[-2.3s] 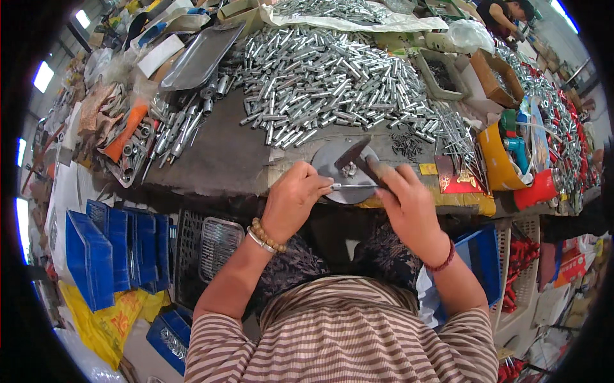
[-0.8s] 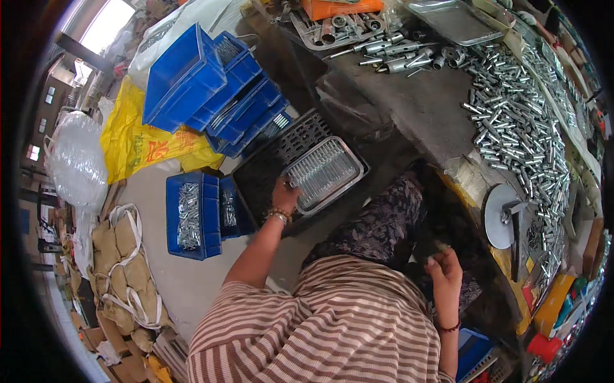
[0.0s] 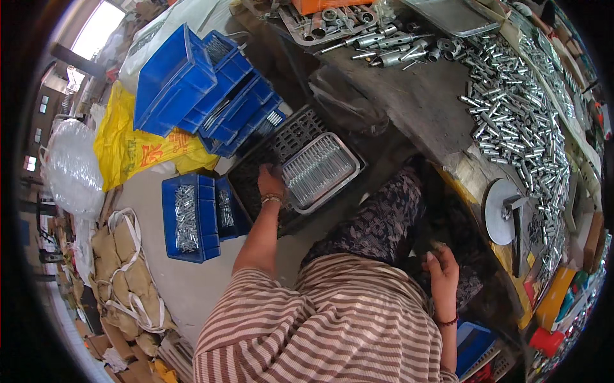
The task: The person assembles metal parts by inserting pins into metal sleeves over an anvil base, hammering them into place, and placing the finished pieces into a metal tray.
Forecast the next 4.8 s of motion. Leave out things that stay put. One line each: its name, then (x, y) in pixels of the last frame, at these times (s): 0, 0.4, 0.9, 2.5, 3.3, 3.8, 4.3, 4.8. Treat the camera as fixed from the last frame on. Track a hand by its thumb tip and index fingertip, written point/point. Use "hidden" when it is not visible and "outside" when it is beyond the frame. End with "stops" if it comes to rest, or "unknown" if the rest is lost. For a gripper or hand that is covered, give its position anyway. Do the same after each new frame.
left hand: (280, 166)/(272, 164) (368, 118)/(366, 117) (487, 162)/(484, 152) (477, 213)/(482, 208) stops
right hand: (429, 257)/(430, 244) (418, 257)/(421, 246) (437, 267)/(444, 254) (491, 234)/(497, 232) (524, 257)/(529, 256) (526, 247)/(532, 247) (497, 223)/(510, 202) (494, 227)/(505, 205)

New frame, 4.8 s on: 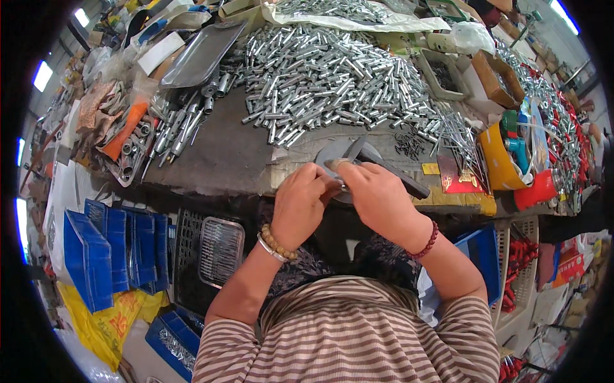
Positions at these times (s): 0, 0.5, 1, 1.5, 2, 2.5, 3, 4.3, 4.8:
dark hammer: (384, 167) (379, 166) (368, 186) (377, 175) stops
silver metal sleeve: (340, 187) (340, 187) (334, 187) (337, 191) (335, 190) (262, 223) hidden hidden hidden
thin metal rod: (357, 191) (366, 194) (350, 189) (355, 196) (343, 220) (278, 247) hidden hidden hidden
left hand: (330, 190)/(329, 186) (333, 191)/(333, 183) (329, 191)/(330, 183) (327, 193)/(331, 184) (327, 202)/(315, 177) (267, 233)/(252, 222) (215, 278)/(212, 276) (327, 138)/(328, 136) (316, 142)/(320, 141)
right hand: (351, 188)/(338, 166) (393, 181)/(391, 163) (385, 209)/(376, 185) (372, 207)/(372, 200) (343, 240)/(341, 231) (338, 248)/(332, 228) (330, 251)/(324, 233) (355, 246)/(351, 235) (385, 240)/(378, 225)

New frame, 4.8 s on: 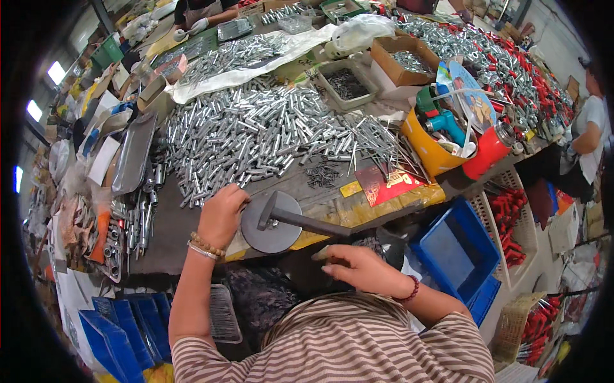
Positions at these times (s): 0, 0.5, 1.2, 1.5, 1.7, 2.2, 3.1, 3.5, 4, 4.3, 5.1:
silver metal sleeve: hidden hidden (278, 201) (268, 230) (267, 234) (270, 238) (270, 239) (268, 241) (270, 240) stops
left hand: (242, 204)/(245, 201) (249, 194)/(248, 190) (274, 204)/(278, 197) (261, 235)/(262, 225) (263, 241)/(263, 234) stops
right hand: (326, 271)/(318, 258) (348, 165)/(351, 159) (318, 191)/(314, 181) (360, 159)/(365, 143) (370, 160)/(373, 144) (307, 237)/(302, 229) (297, 241)/(293, 236) (327, 200)/(326, 195) (320, 193)/(321, 189) (282, 237)/(279, 232) (314, 222)/(308, 210)

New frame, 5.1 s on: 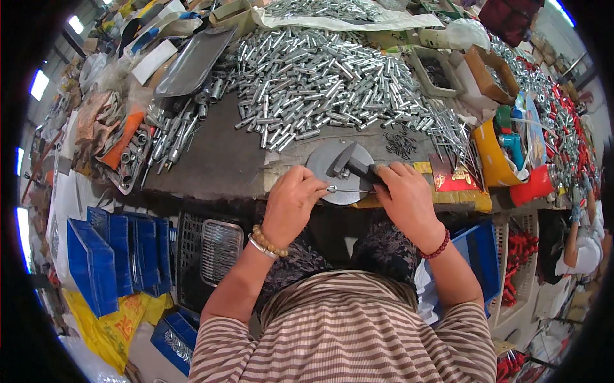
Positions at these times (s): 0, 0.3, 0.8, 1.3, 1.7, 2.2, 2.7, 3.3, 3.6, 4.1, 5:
dark hammer: (363, 170) (362, 181) (365, 191) (364, 165) stops
silver metal sleeve: (330, 189) (329, 186) (329, 187) (328, 189) (328, 188) (315, 196) (224, 272) hidden hidden hidden hidden
thin metal rod: (356, 191) (350, 189) (347, 190) (348, 193) (341, 218) (327, 225) hidden hidden hidden hidden hidden
left hand: (321, 192)/(322, 184) (320, 191)/(321, 184) (322, 192)/(322, 184) (320, 193)/(323, 182) (316, 200)/(306, 175) (318, 211)/(301, 191) (229, 269)/(222, 267) (220, 279)/(214, 280) (213, 273)/(204, 273) (245, 151)/(239, 143) (306, 185)/(308, 175)
right hand: (378, 187)/(378, 172) (383, 203)/(375, 183) (384, 210)/(368, 195) (370, 200)/(367, 189) (346, 235)/(352, 223) (339, 238)/(335, 222) (367, 188)/(362, 176) (368, 188)/(362, 175) (367, 195)/(362, 183) (338, 230)/(333, 216) (421, 155)/(422, 145)

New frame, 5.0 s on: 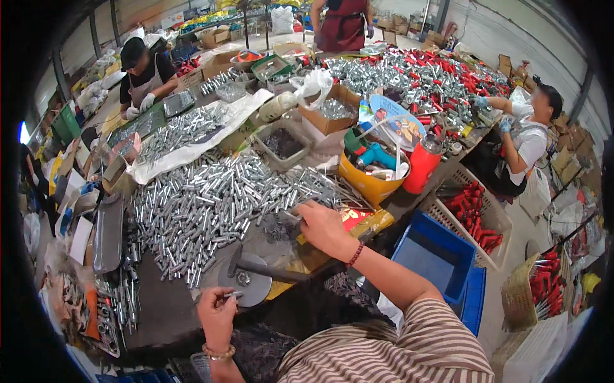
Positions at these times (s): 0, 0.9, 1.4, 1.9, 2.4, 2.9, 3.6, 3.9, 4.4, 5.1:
silver metal sleeve: (232, 294) (247, 292) (246, 294) (248, 293) (244, 296) hidden hidden hidden (248, 291) (250, 293)
thin metal rod: hidden (258, 288) (254, 290) (270, 284) (265, 286) hidden hidden hidden (267, 284) (264, 283)
left hand: (232, 297)/(229, 290) (243, 299)/(239, 294) (245, 299)/(240, 296) (245, 299)/(242, 295) (240, 301)/(237, 298) (235, 302)/(234, 295) (241, 298)/(239, 296) (239, 299)/(238, 294) (245, 297)/(241, 292) (246, 298)/(243, 292)
right hand: (306, 221)/(301, 212) (275, 285)/(268, 283) (272, 288)/(264, 287) (283, 236)/(283, 236) (274, 243)/(274, 237) (237, 300)/(224, 291) (254, 295)/(240, 288) (252, 292)/(236, 283) (286, 276)/(271, 263) (280, 278)/(271, 274)

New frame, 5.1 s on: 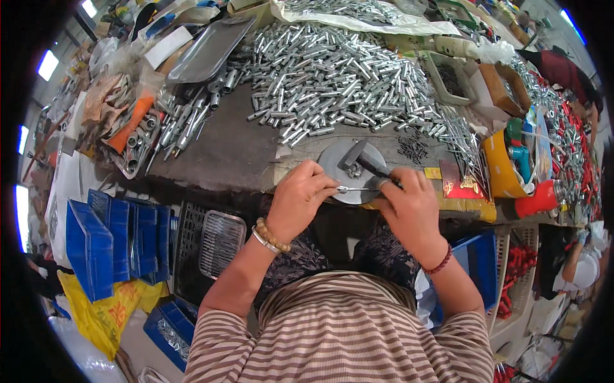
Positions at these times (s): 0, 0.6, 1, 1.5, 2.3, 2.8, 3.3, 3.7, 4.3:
silver metal sleeve: (340, 189) (332, 196) (273, 209) (223, 224) (214, 218) hidden hidden hidden hidden
thin metal rod: (363, 190) (342, 226) (292, 236) hidden hidden hidden hidden hidden hidden
silver metal sleeve: hidden hidden hidden hidden hidden hidden hidden (301, 138) (347, 173)
left hand: (331, 191)/(334, 183) (329, 207)/(311, 178) (277, 220)/(266, 205) (227, 221)/(220, 220) (224, 215)/(214, 214) (182, 195)/(183, 194) (304, 143)/(301, 133) (299, 153)/(298, 138) (346, 183)/(346, 172)
right hand: (386, 195)/(383, 185) (344, 244)/(347, 232) (373, 207)/(372, 187) (381, 191)/(379, 179) (384, 193)/(381, 182) (375, 199)/(370, 188) (362, 206)/(358, 197) (428, 181)/(432, 171) (471, 161)/(473, 144)

